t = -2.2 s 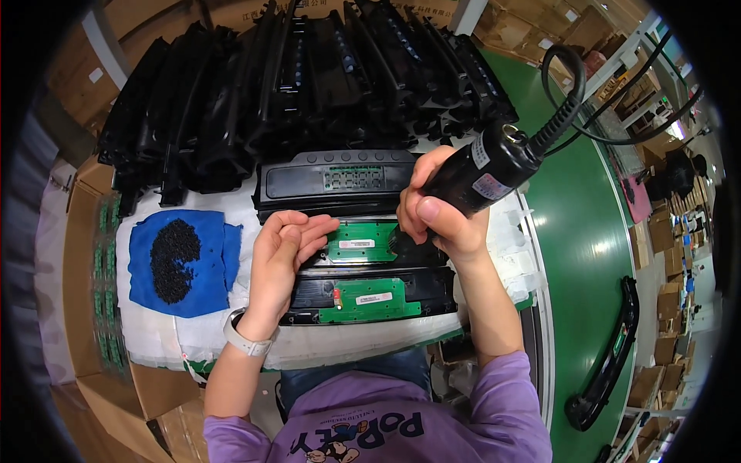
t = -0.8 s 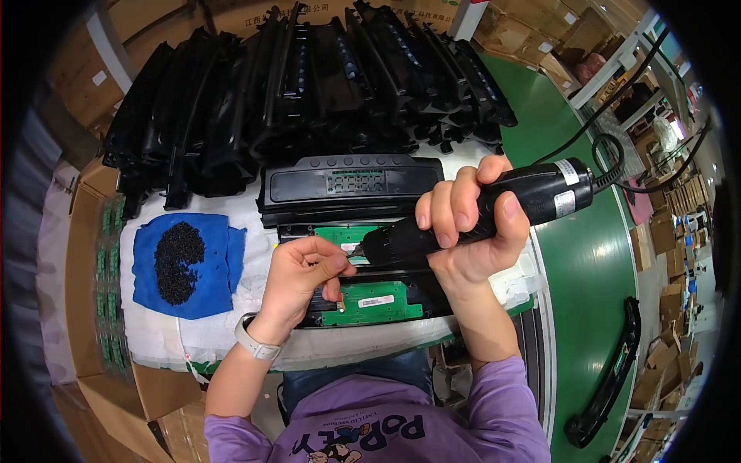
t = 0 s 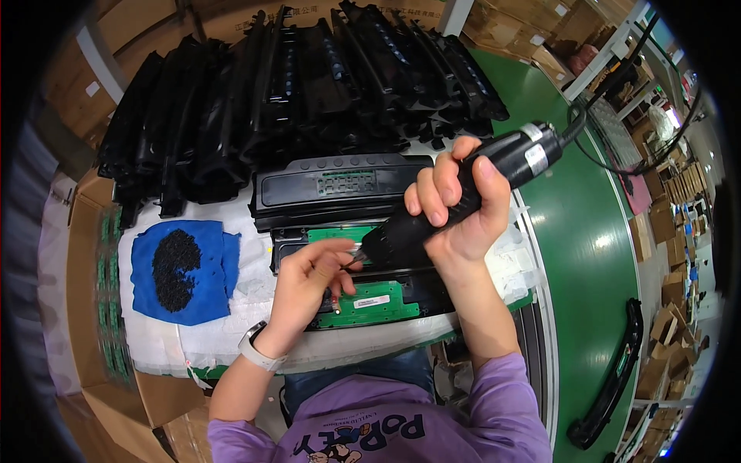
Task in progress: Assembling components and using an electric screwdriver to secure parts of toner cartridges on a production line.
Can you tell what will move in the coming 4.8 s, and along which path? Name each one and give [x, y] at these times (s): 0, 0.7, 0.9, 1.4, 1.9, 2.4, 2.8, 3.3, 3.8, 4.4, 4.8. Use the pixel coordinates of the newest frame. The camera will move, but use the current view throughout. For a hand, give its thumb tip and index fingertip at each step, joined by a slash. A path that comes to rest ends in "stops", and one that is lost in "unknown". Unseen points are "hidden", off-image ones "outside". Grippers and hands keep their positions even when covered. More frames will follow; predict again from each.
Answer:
black electric screwdriver: [463, 191] [476, 156] [462, 154] [481, 172] [472, 205] [438, 169] [334, 151] [303, 161] [295, 153] [407, 164] [439, 195]
left hand: [336, 250]/[352, 254] [297, 229]/[314, 239] [285, 224]/[299, 227] [303, 230]/[313, 242] [338, 258]/[336, 259] [305, 231]/[306, 219] [239, 213]/[252, 206] [251, 214]/[261, 215] [274, 212]/[286, 221] [300, 231]/[303, 221] [320, 259]/[324, 247]
right hand: [491, 154]/[466, 144] [438, 157]/[438, 142] [417, 162]/[423, 155] [441, 170]/[434, 151] [513, 181]/[482, 160] [442, 137]/[414, 129] [285, 176]/[293, 157] [259, 189]/[273, 182] [258, 180]/[273, 183] [399, 145]/[370, 121] [484, 160]/[446, 140]

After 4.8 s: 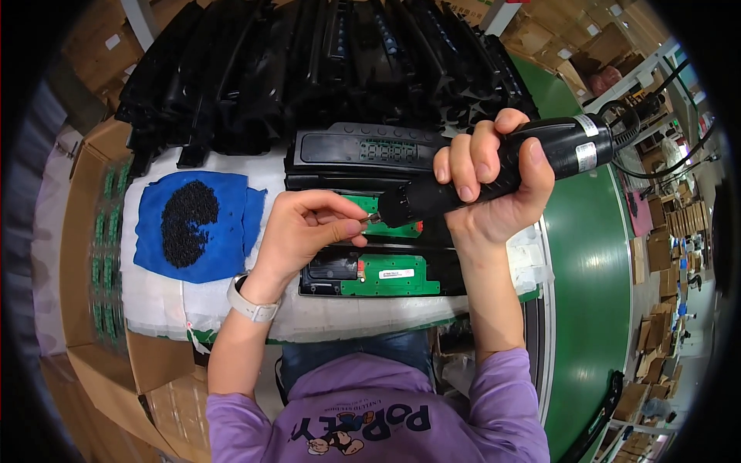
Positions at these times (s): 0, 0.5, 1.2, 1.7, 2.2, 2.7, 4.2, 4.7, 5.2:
black electric screwdriver: [498, 168] [464, 206] [430, 222] [512, 204] [502, 207] [500, 219] [513, 220] [504, 221] [479, 242]
left hand: [356, 222]/[360, 211] [328, 192]/[342, 182] [335, 193]/[335, 197] [367, 229]/[362, 233] [370, 234]/[366, 236] [200, 209]/[180, 203] [359, 219]/[370, 223] [368, 238]/[377, 237] [369, 243]/[369, 241]
right hand: [539, 144]/[511, 122] [402, 236]/[403, 204] [361, 258]/[374, 232] [578, 196]/[547, 159] [558, 202]/[522, 165] [440, 249]/[439, 215] [560, 234]/[529, 178] [557, 221]/[530, 178] [423, 270]/[422, 231]

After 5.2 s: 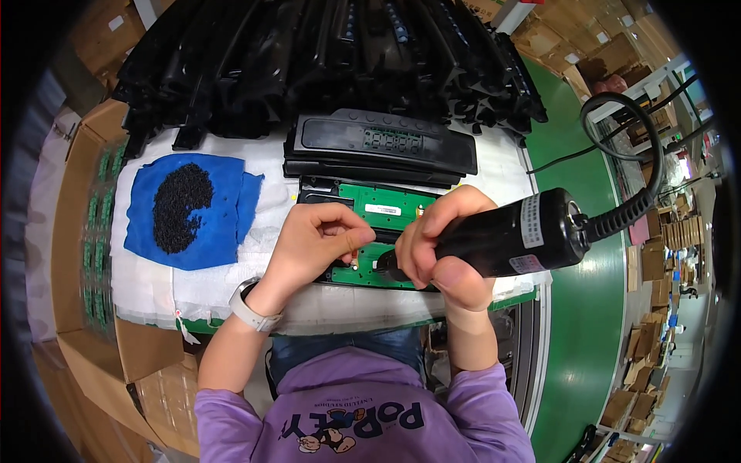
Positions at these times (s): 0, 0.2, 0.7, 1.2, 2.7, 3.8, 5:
black electric screwdriver: [489, 241] [482, 250] [463, 277] [519, 239] [452, 350] [528, 272] [523, 284]
left hand: [369, 235]/[369, 233] [370, 233]/[371, 233] [362, 220]/[369, 213] [372, 248]/[379, 237] [352, 208]/[358, 216] [370, 244]/[382, 237] [372, 252]/[383, 251]
right hand: [428, 267]/[429, 225] [407, 280]/[412, 237] [371, 302]/[393, 262] [584, 240]/[561, 204] [373, 364]/[397, 324] [576, 292]/[558, 243] [554, 301]/[544, 255]

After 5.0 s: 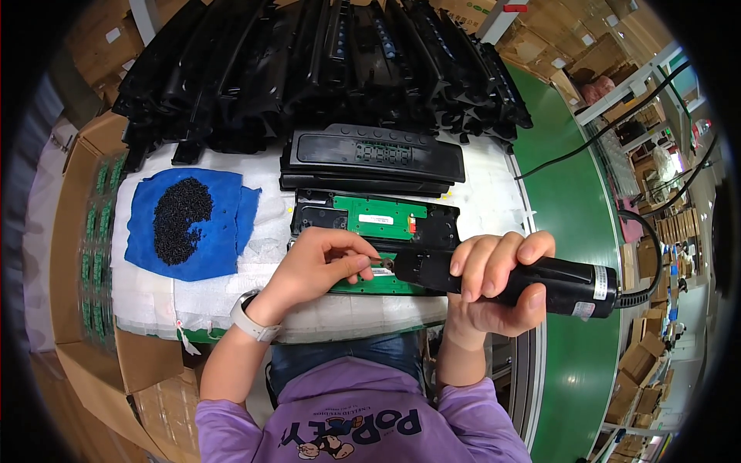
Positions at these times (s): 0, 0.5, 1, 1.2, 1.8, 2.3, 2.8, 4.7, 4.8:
black electric screwdriver: [509, 279] [515, 262] [499, 275] [490, 276] [490, 287] [539, 251] [524, 246] [558, 254] [560, 254]
left hand: [367, 260]/[377, 259] [366, 271]/[370, 249] [368, 259]/[371, 262] [367, 259]/[372, 254] [366, 249]/[370, 248] [361, 258]/[356, 253] [360, 267]/[348, 259] [171, 205]/[169, 207] [186, 199]/[186, 201]
right hand: [541, 293]/[528, 251] [552, 263]/[531, 226] [460, 283]/[467, 250] [426, 288]/[446, 262] [413, 296]/[431, 270] [544, 242]/[528, 216] [509, 230]/[499, 211] [542, 242]/[529, 214] [542, 244]/[530, 215]

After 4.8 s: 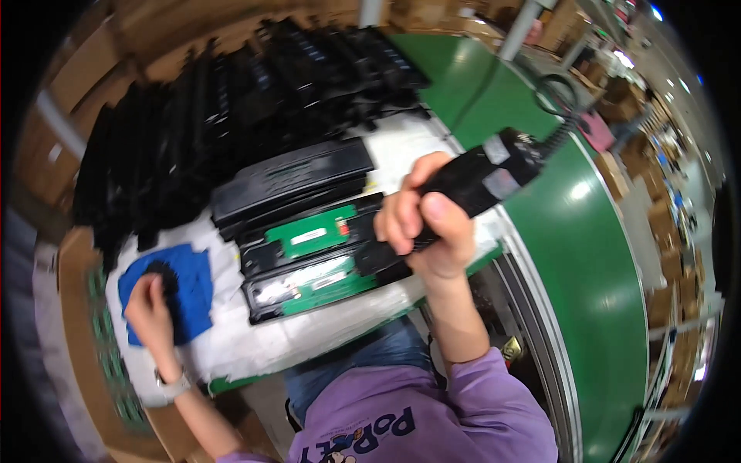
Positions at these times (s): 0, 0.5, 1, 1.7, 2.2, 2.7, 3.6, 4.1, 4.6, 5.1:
black electric screwdriver: [454, 197] [384, 194] [370, 213] [429, 194] [412, 206] [405, 248] [383, 279] [401, 235] [343, 247] [292, 299]
left hand: [150, 288]/[152, 289] [268, 251]/[276, 254] [278, 250]/[286, 253] [281, 274]/[281, 272] [281, 285]/[276, 282] [297, 274]/[301, 273] [275, 258]/[289, 271] [301, 287]/[302, 285] [278, 268]/[276, 250] [241, 249]/[248, 241]
right hand: [421, 196]/[404, 174] [328, 222]/[335, 196] [312, 250]/[321, 228] [409, 192]/[386, 173] [380, 203]/[363, 183] [403, 274]/[385, 232] [349, 305]/[346, 270] [471, 202]/[420, 176] [387, 230]/[339, 207] [251, 344]/[257, 295]

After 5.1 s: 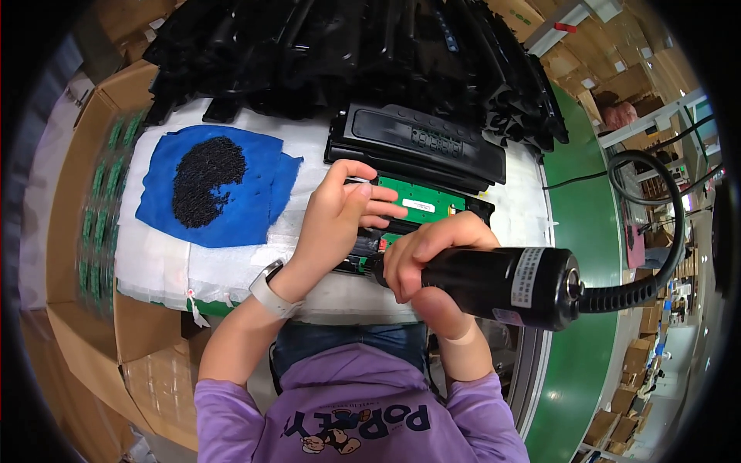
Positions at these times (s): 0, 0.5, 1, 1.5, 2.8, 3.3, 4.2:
black electric screwdriver: [486, 281] [433, 312] [534, 246] [554, 245] [582, 275] [579, 282] [606, 285]
left hand: [369, 182]/[375, 177] [371, 182]/[383, 184] [379, 185]/[380, 186] [404, 241]/[395, 233] [401, 292]/[413, 257] [398, 291]/[411, 261] [398, 282]/[408, 258]
right hand: [406, 305]/[423, 250] [343, 307]/[368, 279] [567, 255]/[540, 213] [597, 250]/[581, 217] [565, 287]/[554, 251] [528, 290]/[535, 255] [566, 291]/[564, 257]

